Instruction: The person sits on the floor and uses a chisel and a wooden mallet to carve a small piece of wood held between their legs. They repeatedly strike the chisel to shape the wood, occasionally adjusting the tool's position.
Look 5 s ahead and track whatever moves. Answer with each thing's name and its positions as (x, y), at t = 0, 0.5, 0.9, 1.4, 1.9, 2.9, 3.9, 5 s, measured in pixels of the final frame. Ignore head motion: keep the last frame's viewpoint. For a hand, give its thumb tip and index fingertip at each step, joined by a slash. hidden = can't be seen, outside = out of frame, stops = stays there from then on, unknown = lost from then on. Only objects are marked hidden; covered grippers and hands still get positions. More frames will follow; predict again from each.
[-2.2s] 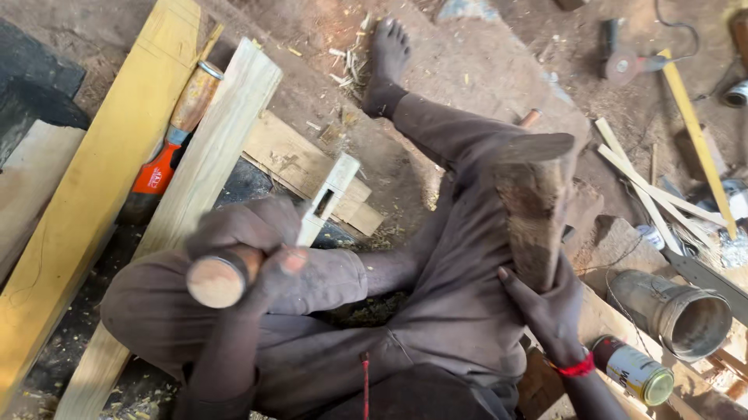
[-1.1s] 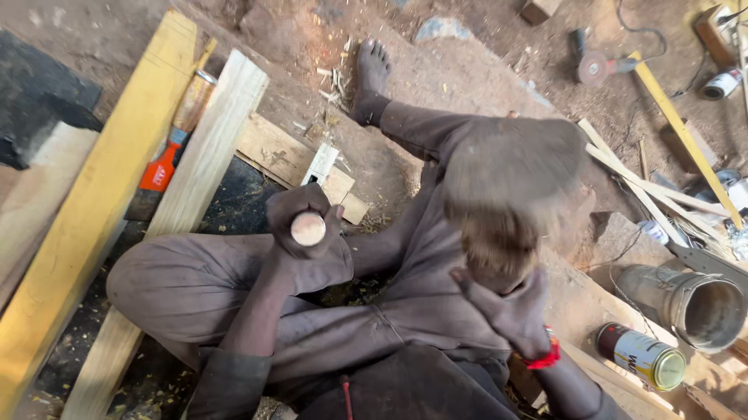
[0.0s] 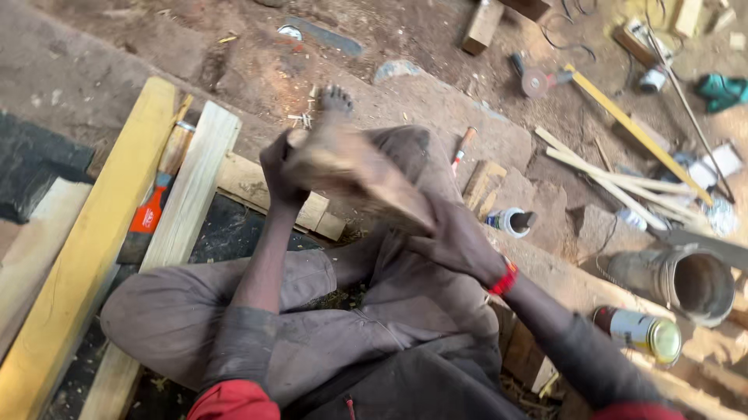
wooden mallet: (356, 181) (447, 141) (444, 146) (554, 197) (545, 204) (408, 164) (463, 138) (452, 168)
narrow chisel with wooden handle: (297, 142) (363, 177) (349, 192) (346, 189) (343, 191) (334, 189) (340, 188) (202, 187)
left hand: (313, 156)/(299, 151) (380, 157)/(363, 135) (395, 184)/(372, 181) (382, 173)/(365, 178) (381, 175)/(366, 182) (370, 173)/(354, 176) (377, 174)/(361, 170) (232, 159)/(210, 143)
right hand: (411, 242)/(418, 202) (435, 215)/(447, 208) (433, 215)/(449, 205) (468, 228)/(483, 200) (468, 235)/(486, 202) (414, 234)/(432, 214) (427, 227)/(437, 200) (442, 230)/(456, 217)

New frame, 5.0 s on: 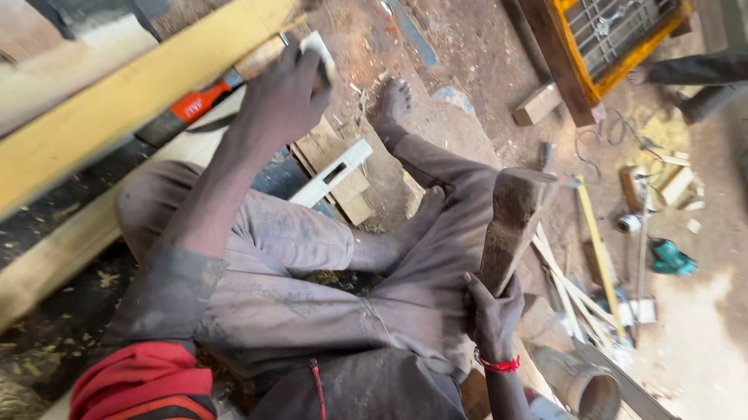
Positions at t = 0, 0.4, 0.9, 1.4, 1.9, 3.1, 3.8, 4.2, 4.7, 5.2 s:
wooden mallet: (510, 228) (521, 220) (513, 212) (523, 210) (511, 201) (543, 185) (543, 180) (536, 172) (534, 164) hidden
narrow chisel with wooden handle: (269, 99) (276, 119) (284, 140) (291, 159) stops
wide chisel with orange blade: (220, 89) (220, 89) (220, 89) (251, 57) (268, 74) (429, 166) (411, 146) (430, 162) (417, 150) (390, 128)
long pale wooden plank: (164, 161) (164, 161) (164, 161) (164, 161) (255, 114) (226, 162) stops
left hand: (325, 94)/(312, 65) (332, 160)/(308, 132) (349, 149)/(331, 136) (249, 90)/(218, 64) (255, 103)/(273, 75) (515, 201)/(500, 181) (499, 172)/(483, 140) (517, 188)/(512, 166) (504, 179)/(496, 146) (486, 145)/(469, 127)
right hand: (470, 274)/(486, 269) (475, 266)/(489, 266) (475, 259)/(488, 252) (469, 250)/(476, 258) (459, 246)/(472, 240) (502, 263)/(512, 254) (499, 265)/(514, 257) (500, 266)/(505, 256) (495, 258)/(504, 261) (500, 260)/(510, 256)

